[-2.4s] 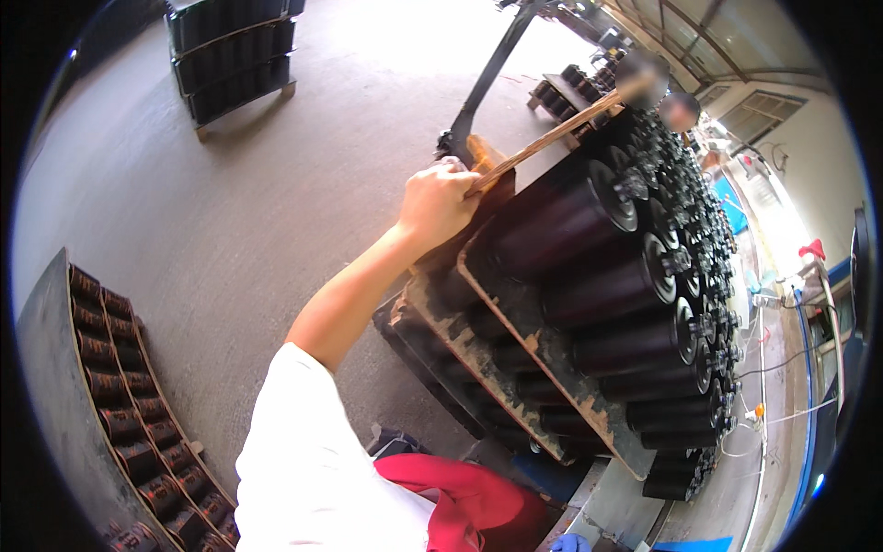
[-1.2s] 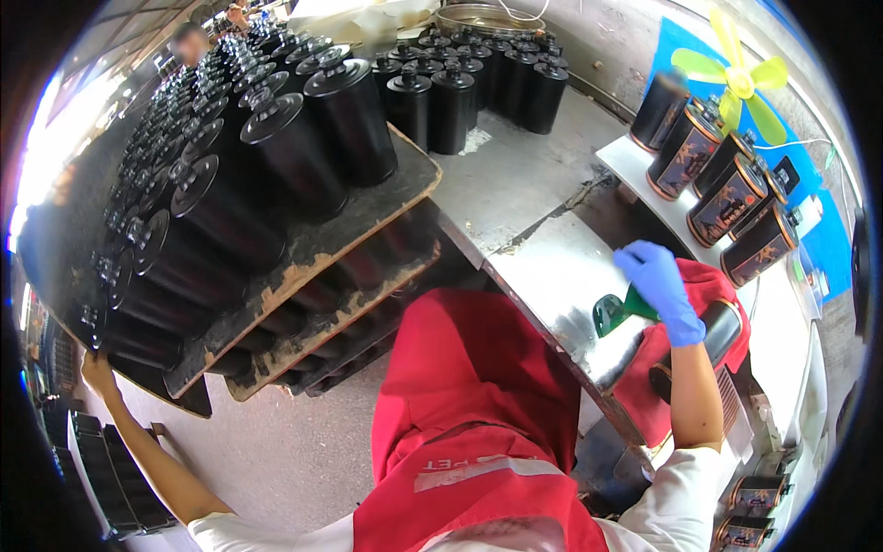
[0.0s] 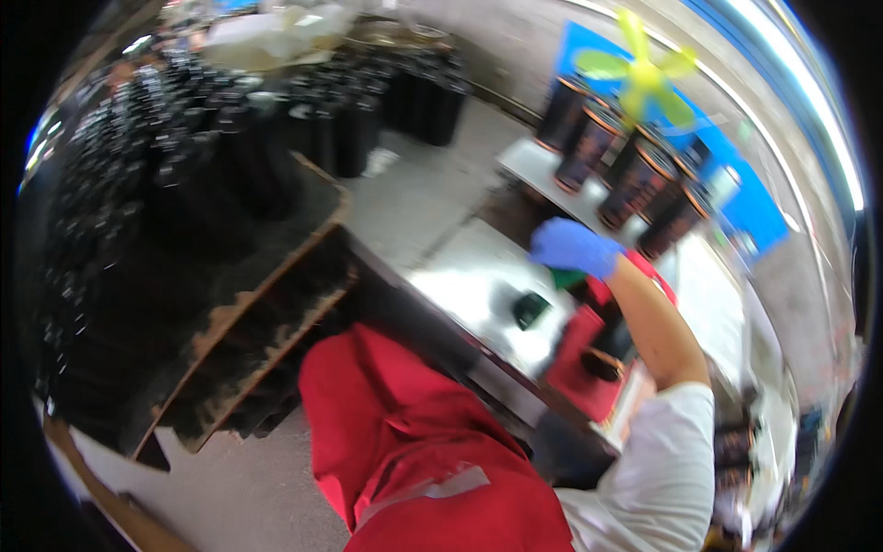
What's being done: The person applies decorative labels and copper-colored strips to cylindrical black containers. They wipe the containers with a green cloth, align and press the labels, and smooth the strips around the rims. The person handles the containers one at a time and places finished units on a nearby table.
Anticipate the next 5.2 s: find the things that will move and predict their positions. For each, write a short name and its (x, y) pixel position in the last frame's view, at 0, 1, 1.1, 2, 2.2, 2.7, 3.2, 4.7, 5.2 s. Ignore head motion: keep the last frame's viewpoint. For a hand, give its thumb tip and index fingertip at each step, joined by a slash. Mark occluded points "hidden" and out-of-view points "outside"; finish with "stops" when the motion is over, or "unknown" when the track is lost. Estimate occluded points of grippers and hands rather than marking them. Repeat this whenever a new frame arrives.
dark wooden board: (58, 235) (59, 397) (61, 396) (48, 383) (40, 378) hidden hidden (54, 398) (75, 416)
left hand: (53, 384)/(50, 385) (59, 374)/(58, 373) (60, 372)/(58, 369) (53, 366)/(53, 366) (48, 363)/(50, 364) (39, 361)/(43, 368) (39, 371)/(43, 377) (79, 422)/(81, 427) (107, 445)/(103, 441)
right hand: (533, 260)/(544, 253) (540, 225)/(544, 222) (536, 222)/(540, 219) (459, 226)/(457, 226) (466, 230)/(461, 231) (473, 231)/(463, 233) (486, 222)/(465, 226) (499, 226)/(493, 229) (505, 228)/(502, 228)

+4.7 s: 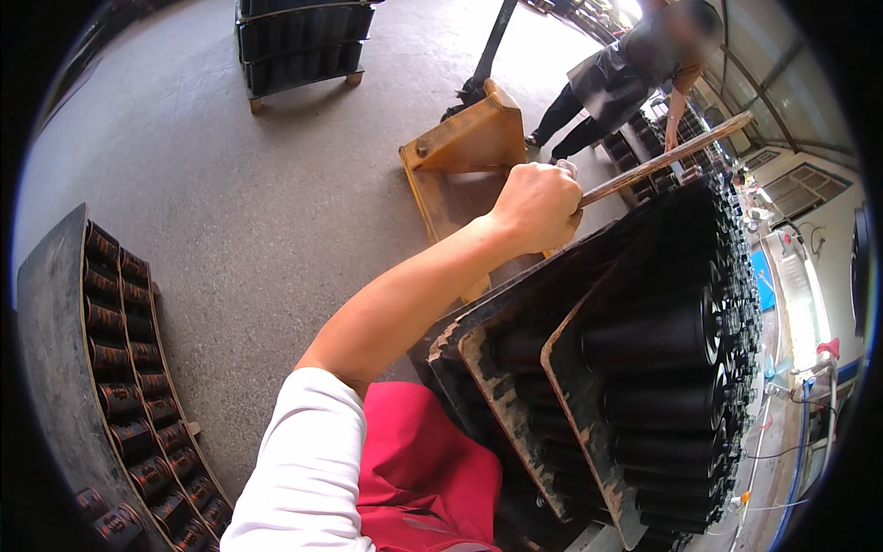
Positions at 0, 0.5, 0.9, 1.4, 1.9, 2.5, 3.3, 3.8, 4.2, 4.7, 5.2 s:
dark wooden board: (621, 186) (576, 203) (540, 231) (513, 256) (512, 274) hidden hidden hidden hidden hidden hidden
left hand: (573, 213)/(562, 206) (521, 237)/(524, 228) (481, 268)/(481, 261) (419, 313)/(423, 305) (409, 333)/(415, 323) (355, 350)/(355, 339) outside outside outside outside outside

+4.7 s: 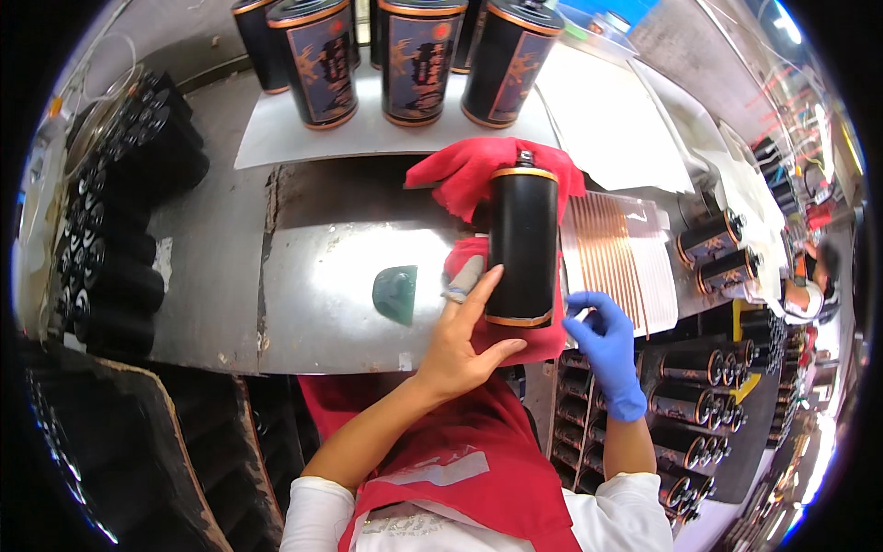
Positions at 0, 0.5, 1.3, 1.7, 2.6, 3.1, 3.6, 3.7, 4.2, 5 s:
green plastic scraper: (572, 347) (571, 360) (572, 333) (577, 334) (573, 369) (570, 372) (565, 376) (562, 376) (554, 367) (589, 326)
left hand: (515, 341)/(498, 271) (525, 340)/(522, 308) (507, 344)/(484, 293) (513, 339)/(512, 287) (516, 326)/(471, 259) (524, 322)/(469, 250) (522, 316)/(475, 246) (524, 317)/(478, 247) (514, 349)/(464, 272) (525, 341)/(558, 326)
right hand: (563, 322)/(570, 302) (543, 312)/(538, 288) (538, 342)/(542, 317) (543, 334)/(548, 329) (536, 322)/(535, 321) (534, 324)/(535, 322) (532, 320)/(534, 321) (531, 318)/(534, 320) (539, 301)/(541, 309) (619, 258)/(599, 271)

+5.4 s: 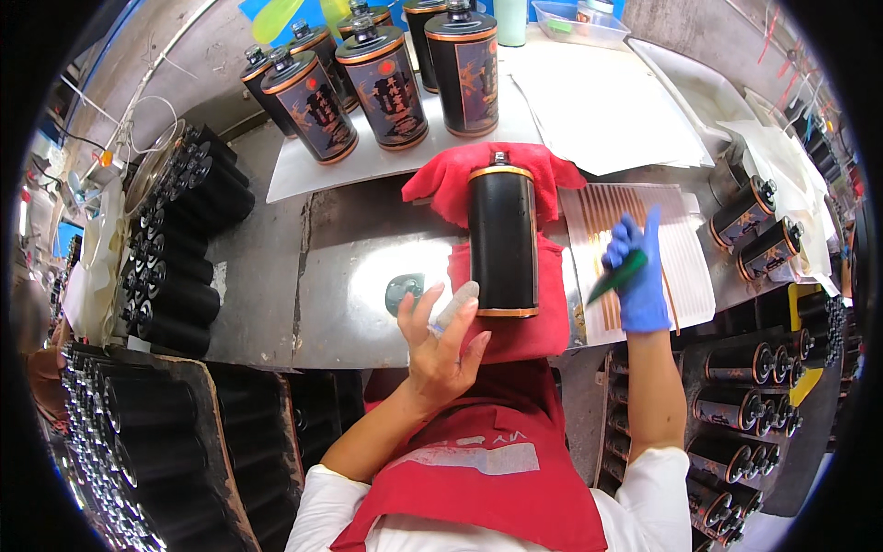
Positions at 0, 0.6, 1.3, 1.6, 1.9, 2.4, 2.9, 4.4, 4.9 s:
green plastic scraper: (618, 276) (578, 231) (550, 320) (573, 336) (552, 341) (550, 349) (540, 187) hidden hidden
left hand: (482, 336)/(482, 312) (526, 352)/(551, 346) (512, 317)/(491, 248) (507, 312)/(489, 251) (491, 318)/(462, 259) (500, 337)/(451, 245) (502, 330)/(453, 246) (446, 238)/(443, 230) (316, 244)/(311, 236)
right hand: (656, 210)/(620, 223) (585, 216)/(579, 207) (540, 328)/(547, 294) (569, 329)/(582, 303) (550, 334)/(565, 306) (557, 339)/(566, 314) (498, 161)/(504, 162) unknown

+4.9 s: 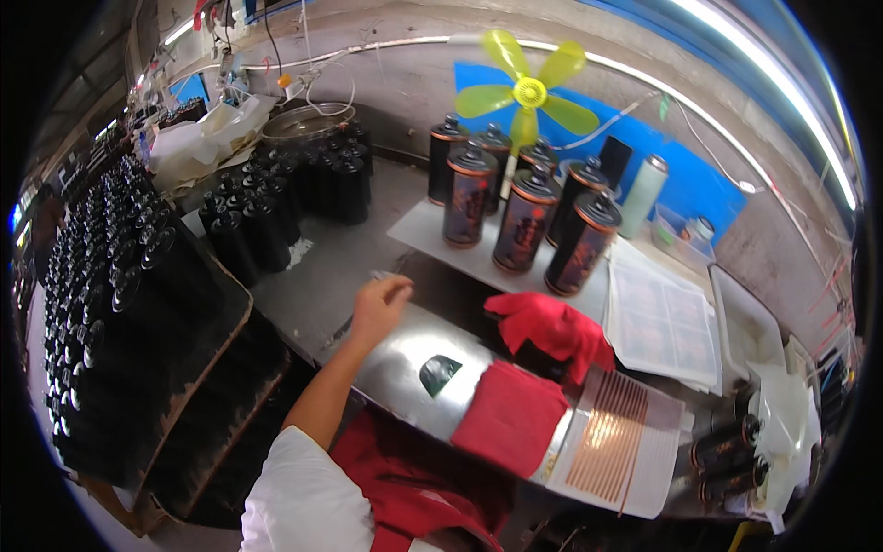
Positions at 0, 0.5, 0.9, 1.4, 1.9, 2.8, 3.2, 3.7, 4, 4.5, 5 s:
green plastic scraper: hidden hidden hidden hidden (596, 422) (630, 388) (634, 383) (706, 346) (813, 394) (700, 402) (706, 390)
black cylindrical bottle: hidden (354, 195) (328, 228) (515, 397) (522, 381) (522, 388) (522, 386) (521, 382) (520, 383) (516, 382) (526, 387)
translucent white cover sheet: (662, 317) (662, 317) (662, 317) (662, 317) (662, 317) (662, 307) (657, 307) (682, 299) (785, 341) (774, 398) (774, 398)
left hand: (407, 289)/(407, 280) (367, 164)/(357, 162) (328, 210)/(322, 209) (540, 325)/(548, 319) (527, 392)/(521, 331) (526, 401)/(522, 332) (528, 396)/(518, 331) (526, 393)/(517, 330) (526, 393)/(517, 330) (524, 389)/(514, 328) (539, 389)/(526, 332)

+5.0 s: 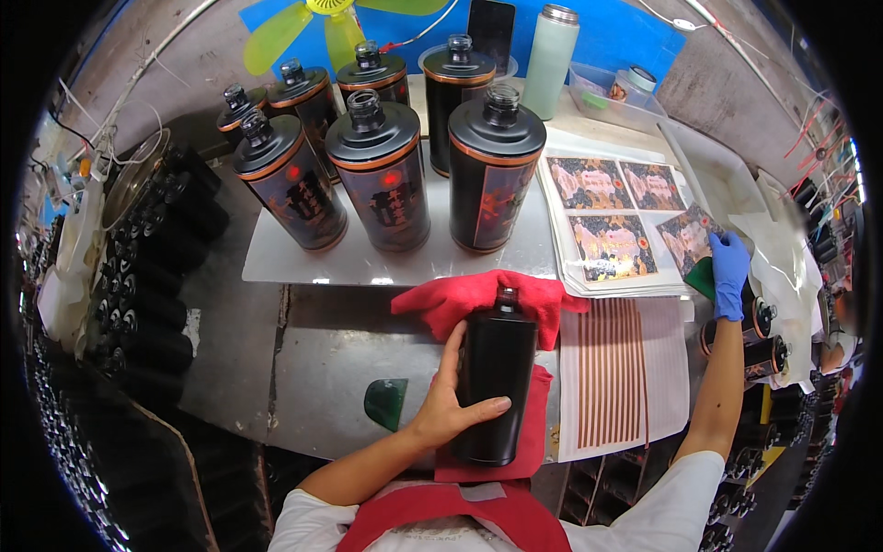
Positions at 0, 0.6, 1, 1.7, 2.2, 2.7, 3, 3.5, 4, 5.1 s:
green plastic scraper: (702, 277) (674, 494) (570, 431) (552, 415) (524, 475) (534, 475) (566, 458) (537, 412) (542, 492) (541, 473)
printed decorative label: (688, 237) (622, 423) (505, 403) (500, 391) (504, 390) (500, 388) (501, 388) (505, 389) (498, 389) (494, 391)
left hand: (508, 404)/(465, 321) (474, 403)/(441, 334) (481, 368)/(482, 351) (453, 358)/(440, 317) (497, 409)/(478, 331) (488, 384)/(476, 312) (485, 395)/(468, 327) (500, 418)/(507, 370) (497, 390)/(505, 335) (488, 407)/(465, 332)
right hand: (713, 239)/(722, 243) (648, 429)/(650, 391) (543, 371)/(543, 351) (546, 358)/(559, 325) (507, 420)/(545, 353) (515, 418)/(543, 357) (559, 390)/(543, 378) (565, 346)/(543, 353) (514, 437)/(516, 442) (515, 427)/(537, 367)

